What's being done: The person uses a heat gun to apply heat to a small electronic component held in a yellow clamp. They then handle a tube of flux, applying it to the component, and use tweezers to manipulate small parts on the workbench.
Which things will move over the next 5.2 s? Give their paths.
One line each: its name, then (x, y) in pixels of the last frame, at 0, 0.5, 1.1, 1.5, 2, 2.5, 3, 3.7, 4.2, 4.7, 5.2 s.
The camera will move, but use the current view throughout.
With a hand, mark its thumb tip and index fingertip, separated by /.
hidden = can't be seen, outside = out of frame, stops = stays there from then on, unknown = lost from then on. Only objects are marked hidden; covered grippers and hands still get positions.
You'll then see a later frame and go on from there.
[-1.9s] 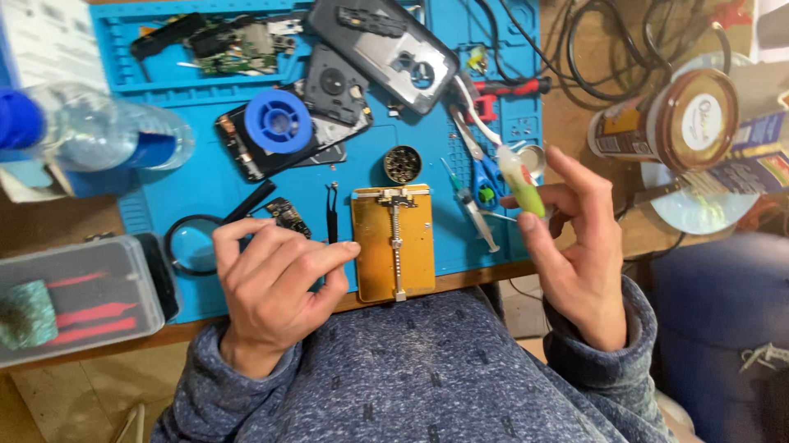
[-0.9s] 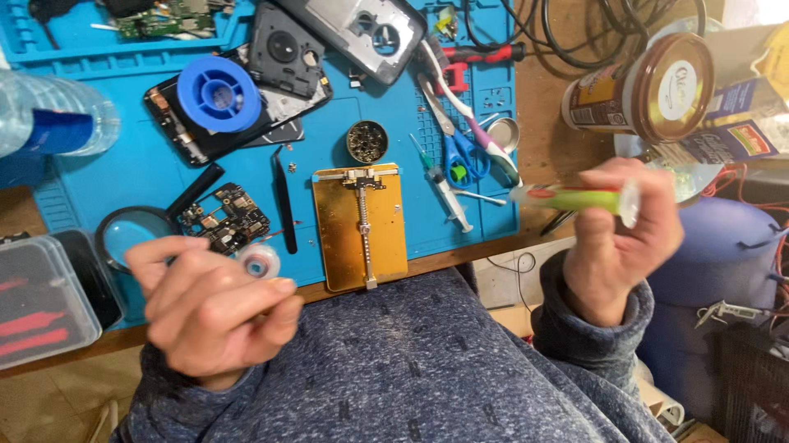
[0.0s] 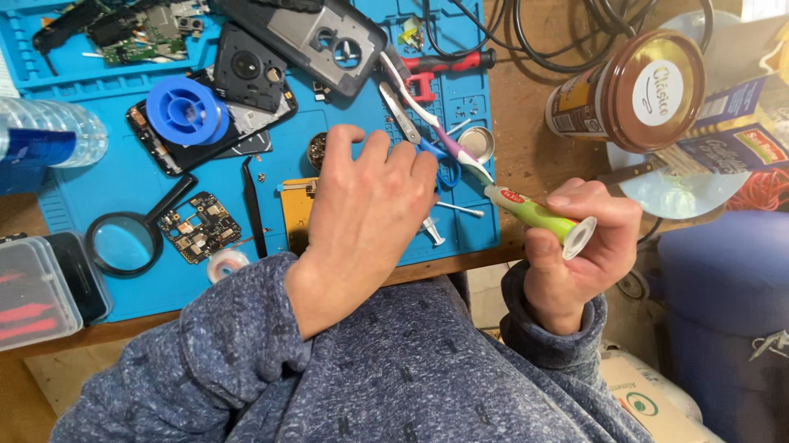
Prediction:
green-labelled flux tube: (538, 215) (554, 211) (446, 251) (427, 255) (419, 263) (393, 274) (334, 301) (334, 299) (299, 261) (121, 205) (100, 191)
small green cap: (424, 187) (419, 193) (352, 254) (346, 255) (341, 255) (344, 275) hidden hidden (259, 250) (107, 199) (104, 199)
left hand: (406, 170)/(411, 198) (425, 205)/(415, 198) (351, 280)/(313, 237) (348, 276)/(304, 237) (340, 270)/(303, 245) outside/(202, 215) outside/(143, 259) outside/(285, 237) outside/(157, 352) outside/(168, 366) outside/(175, 353)
right hand: (542, 240)/(567, 216) (576, 244)/(587, 215) (476, 276)/(470, 243) (447, 279)/(449, 249) (433, 294)/(443, 263) (404, 302)/(417, 274) (330, 331)/(336, 306) (322, 328)/(332, 308) (304, 293)/(296, 266) (104, 225)/(78, 218) (91, 230)/(57, 203)

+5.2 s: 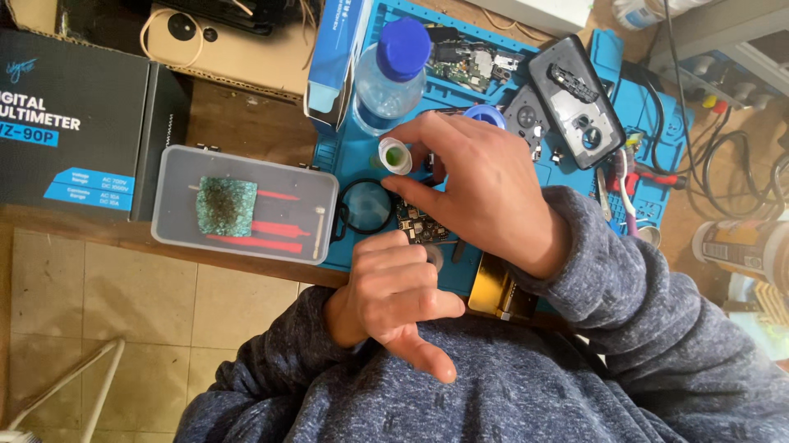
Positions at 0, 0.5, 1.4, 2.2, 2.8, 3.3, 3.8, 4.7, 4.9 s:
green-labelled flux tube: (391, 156) (376, 149) stops
clear syringe with teal needle: (585, 268) (585, 268) (585, 268) (585, 268) (585, 268) (585, 268) (585, 268) (593, 269) (606, 281)
left hand: (450, 389)/(451, 311) (458, 377)/(459, 308) (468, 340)/(461, 301) (468, 323)/(460, 301) (464, 388)/(462, 303) (548, 314)/(571, 297) (585, 348)/(573, 314) (544, 285)/(560, 284) (544, 291)/(557, 285)
right hand: (388, 184)/(396, 156) (514, 88)/(559, 14) outside outside (623, 227)/(663, 240) (771, 408)/(760, 427) (720, 382)/(673, 387) (587, 270)/(612, 285) (598, 284)/(622, 296)

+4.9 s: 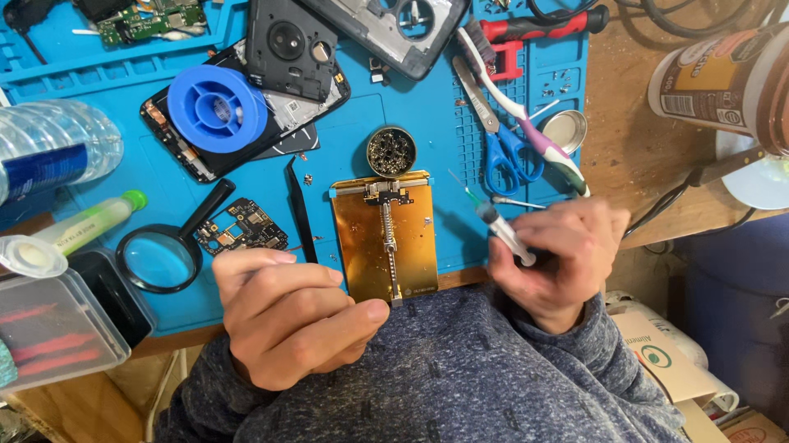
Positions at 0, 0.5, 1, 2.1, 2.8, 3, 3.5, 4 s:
clear syringe with teal needle: (503, 229) (499, 243) (504, 232) (470, 232) (456, 261) hidden hidden hidden
black curved tweezers: (300, 210) (300, 210) (300, 210) (300, 210) (324, 273) (359, 294) (373, 252) (398, 171)
left hand: (370, 323)/(381, 313) (370, 321)/(384, 315) (366, 390)/(380, 332) (315, 218)/(279, 164) (324, 321)/(283, 258) (337, 363)/(301, 315) (263, 336)/(215, 312) (251, 370)/(261, 347)
right hand: (494, 235)/(528, 242) (494, 258)/(513, 267) (480, 262)/(518, 265) (473, 261)/(495, 254) (476, 312)/(489, 286) (360, 346)/(360, 294) (311, 277)/(311, 262) (375, 194)/(395, 157)

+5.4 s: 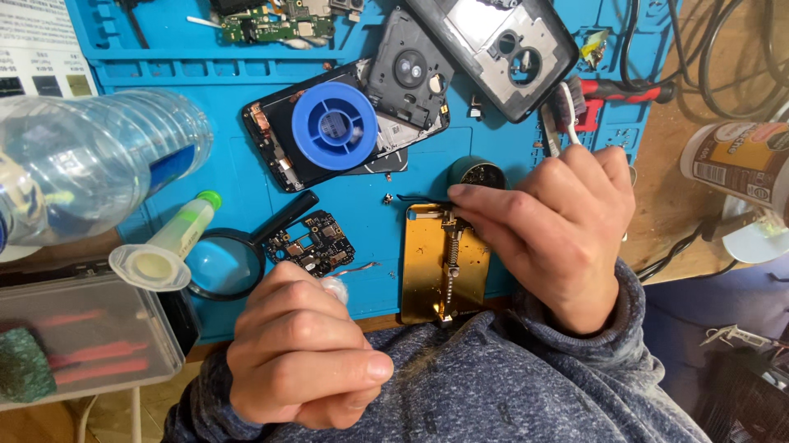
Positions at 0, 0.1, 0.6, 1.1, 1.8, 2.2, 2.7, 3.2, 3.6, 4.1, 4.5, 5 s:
black curved tweezers: (441, 202) (439, 200) (436, 204) (431, 207) (432, 211) (433, 216) (433, 218) (432, 221) (436, 217) (431, 217) (431, 218) (456, 230)
tiny silver connector component: (387, 198) (387, 198) (383, 204) (381, 204) (382, 206) (382, 206) (382, 206) (382, 206) (382, 206) (382, 207) (382, 208) (402, 227)
left hand: (372, 381)/(383, 366) (374, 378)/(385, 363) (376, 379)/(389, 358) (376, 381)/(388, 357) (378, 383)/(390, 359) (380, 384)/(392, 360) (378, 385)/(393, 361) (381, 390)/(395, 365) (382, 390)/(394, 363) (383, 395)/(394, 364) (382, 387)/(396, 365) (382, 386)/(391, 365)
right hand: (455, 208)/(456, 190) (450, 204)/(451, 191) (449, 213)/(453, 196) (442, 215)/(451, 199) (436, 220)/(449, 209) (436, 222)/(450, 219) (435, 221)/(452, 222) (433, 224)/(451, 224) (439, 222)/(454, 217) (435, 224)/(452, 219) (438, 224)/(452, 217) (468, 245)/(479, 233)

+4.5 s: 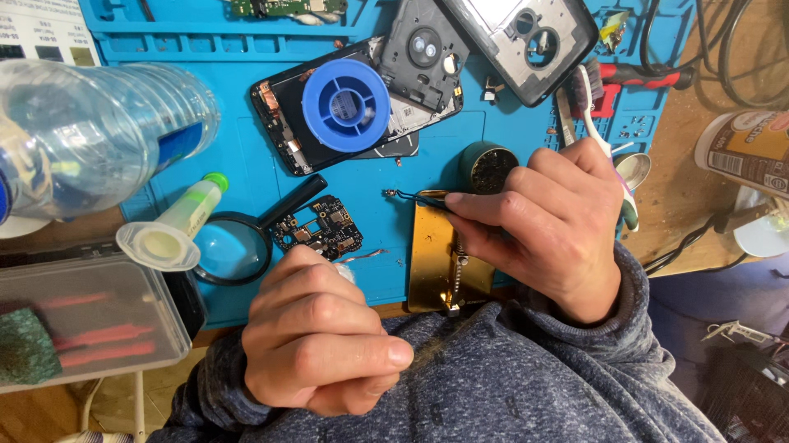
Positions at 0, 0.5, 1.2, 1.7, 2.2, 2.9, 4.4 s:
black curved tweezers: (440, 203) (466, 215) (541, 235) (532, 228) (539, 237) (587, 273) (590, 277)
tiny silver connector component: (390, 192) (411, 211) (497, 232) (491, 225) (495, 232) (542, 267) (548, 261)
left hand: (390, 372)/(405, 350) (390, 371)/(399, 350) (430, 336)/(427, 316) (424, 325)/(420, 308) (417, 305)/(414, 307) (413, 299)/(412, 308) (422, 318)/(412, 306)
right hand: (447, 209)/(461, 203) (479, 230)/(489, 218) (557, 245)/(557, 226) (554, 236)/(547, 219) (563, 257)/(559, 232) (626, 288)/(623, 269) (638, 285)/(632, 285)

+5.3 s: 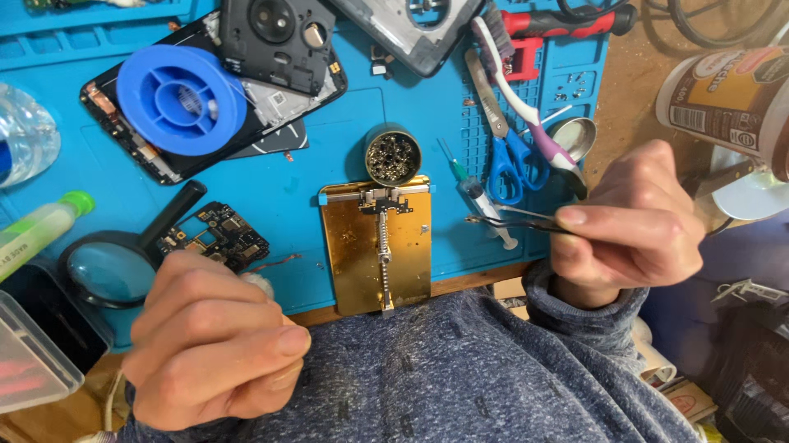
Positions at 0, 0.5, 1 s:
black curved tweezers: (528, 224) (461, 219) (446, 216)
tiny silver connector component: (471, 219) (404, 215) (392, 215)
left hand: (295, 342)/(288, 335) (294, 353)/(294, 355) (301, 359)/(290, 358)
right hand: (565, 239)/(575, 218) (486, 231)/(487, 207) (474, 232)/(472, 205)

